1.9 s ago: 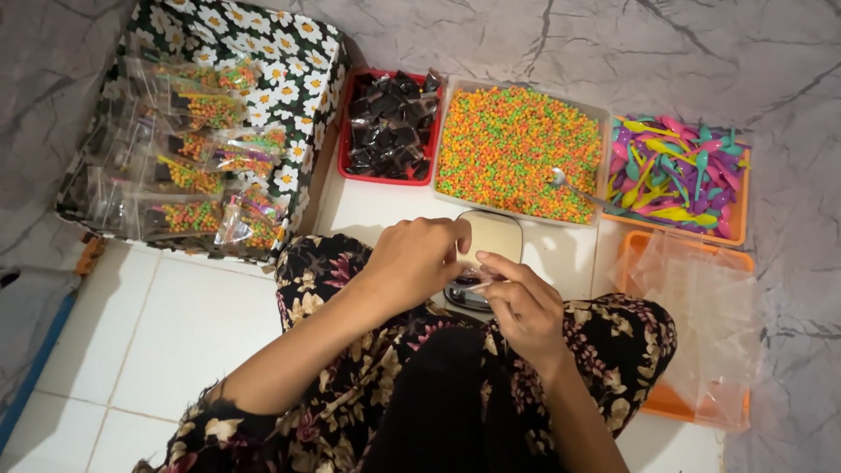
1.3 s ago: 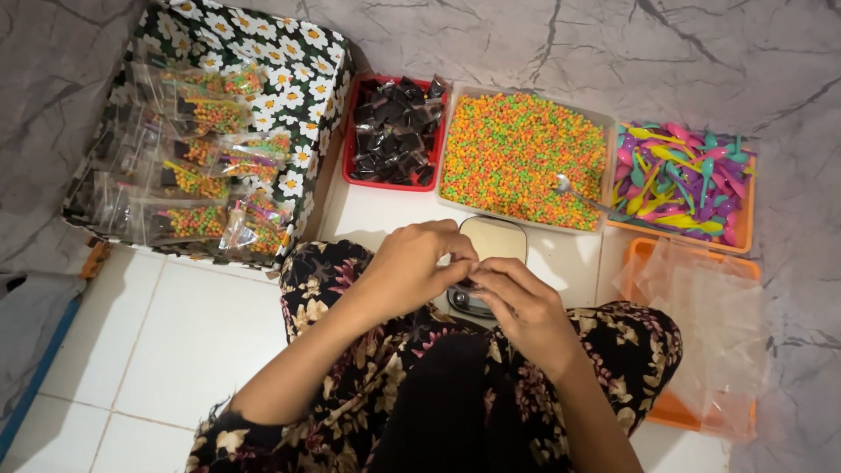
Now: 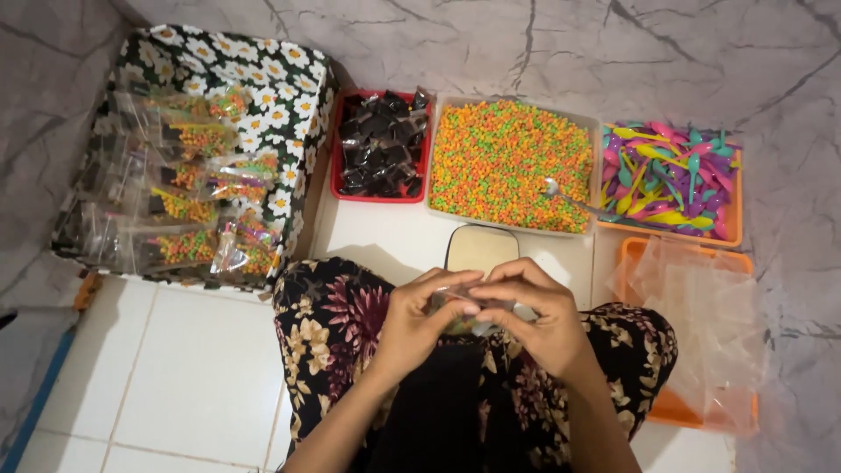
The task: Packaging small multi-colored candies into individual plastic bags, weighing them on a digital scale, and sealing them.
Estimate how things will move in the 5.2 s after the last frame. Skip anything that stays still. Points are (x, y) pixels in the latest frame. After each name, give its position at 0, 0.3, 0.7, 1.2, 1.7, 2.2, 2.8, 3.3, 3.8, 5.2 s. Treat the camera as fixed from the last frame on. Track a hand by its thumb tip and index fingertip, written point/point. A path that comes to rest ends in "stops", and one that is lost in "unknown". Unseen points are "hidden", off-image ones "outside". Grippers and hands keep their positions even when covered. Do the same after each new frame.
clear bag filled with candies and a purple spoon: (469, 310) (465, 320) (467, 318) (466, 322) (469, 318) (491, 327) (483, 330) (486, 305) (482, 328) (477, 308)
left hand: (477, 311)/(477, 280) (473, 301)/(478, 272) (479, 308)/(483, 286) (475, 314)/(478, 282) (485, 308)/(490, 292) (493, 311)/(497, 297) (495, 315)/(495, 306) (467, 299)/(473, 270) (479, 311)/(481, 298) (451, 299)/(457, 283)
right hand: (479, 311)/(471, 286) (484, 313)/(480, 286) (486, 310)/(493, 300) (488, 317)/(478, 299) (494, 311)/(488, 294) (511, 313)/(527, 283) (503, 316)/(519, 289) (498, 299)/(513, 269) (492, 310)/(506, 287) (490, 297)/(511, 262)

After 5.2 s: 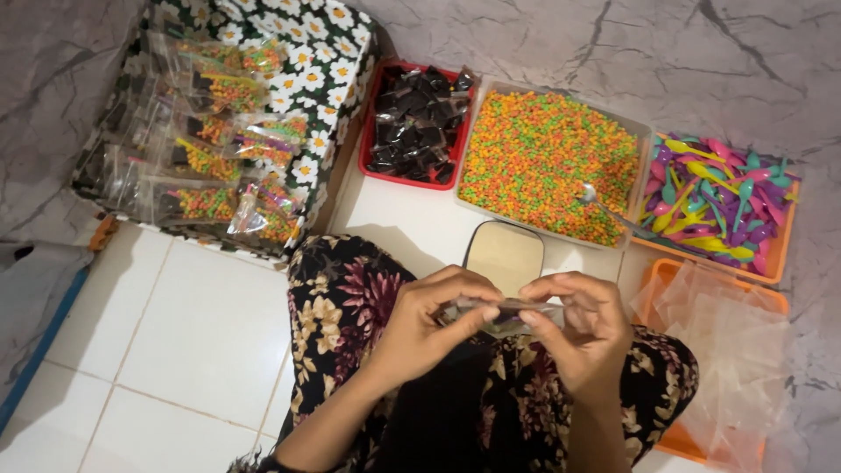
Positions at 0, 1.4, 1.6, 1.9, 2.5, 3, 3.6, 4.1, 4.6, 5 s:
clear bag filled with candies and a purple spoon: (506, 317) (213, 166) stops
clear plastic bag without candies: hidden hidden hidden hidden hidden hidden (763, 377) (621, 317) (583, 325) (575, 322)
left hand: (490, 311)/(499, 295) (188, 170)/(145, 157) (185, 184)/(136, 178) (337, 240)/(306, 214) (395, 263)/(373, 236) (388, 247)/(380, 235) (422, 268)/(421, 256) (584, 315)/(580, 258) (575, 334)/(579, 331) (574, 320)/(579, 318)

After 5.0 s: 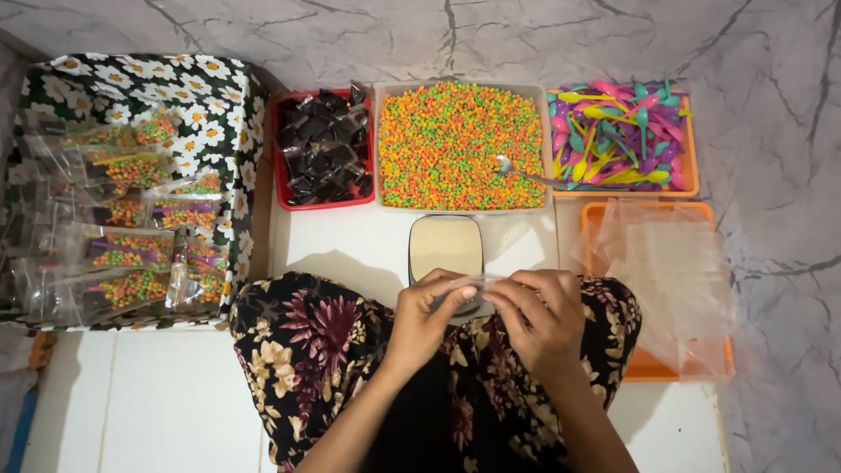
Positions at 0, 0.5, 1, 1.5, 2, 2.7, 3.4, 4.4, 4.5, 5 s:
clear plastic bag without candies: (476, 292) (479, 299) (472, 308) (477, 321) (478, 251) (529, 233) (484, 280) (406, 327) (405, 323) (415, 320)
small purple plastic spoon: hidden hidden hidden hidden hidden (645, 159) (553, 246) (421, 309) stops
left hand: (476, 290)/(483, 287) (461, 320)/(478, 274) (439, 333)/(469, 287) (496, 363)/(507, 302) (506, 261)/(489, 240) (555, 247)/(539, 223) (509, 301)/(498, 262) (438, 350)/(425, 289) (435, 347)/(423, 290) (437, 350)/(433, 296)
right hand: (487, 288)/(487, 282) (489, 301)/(505, 305) (496, 334)/(510, 338) (502, 321)/(499, 341) (597, 210)/(596, 202) (622, 172)/(624, 164) (546, 267)/(567, 222) (415, 318)/(406, 311) (416, 314)/(410, 307) (427, 310)/(417, 298)

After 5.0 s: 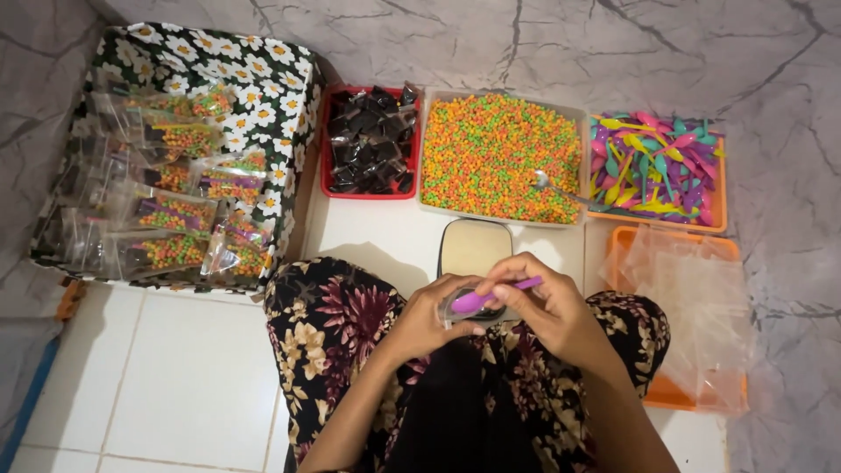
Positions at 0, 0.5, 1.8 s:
clear plastic bag without candies: (465, 306) (459, 302) (445, 257)
small purple plastic spoon: (491, 293) (467, 293) (448, 261)
left hand: (484, 337)/(485, 285) (483, 339)/(485, 286) (471, 271)/(455, 244)
right hand: (496, 290)/(485, 280) (481, 291)/(464, 272) (584, 225)/(602, 210)

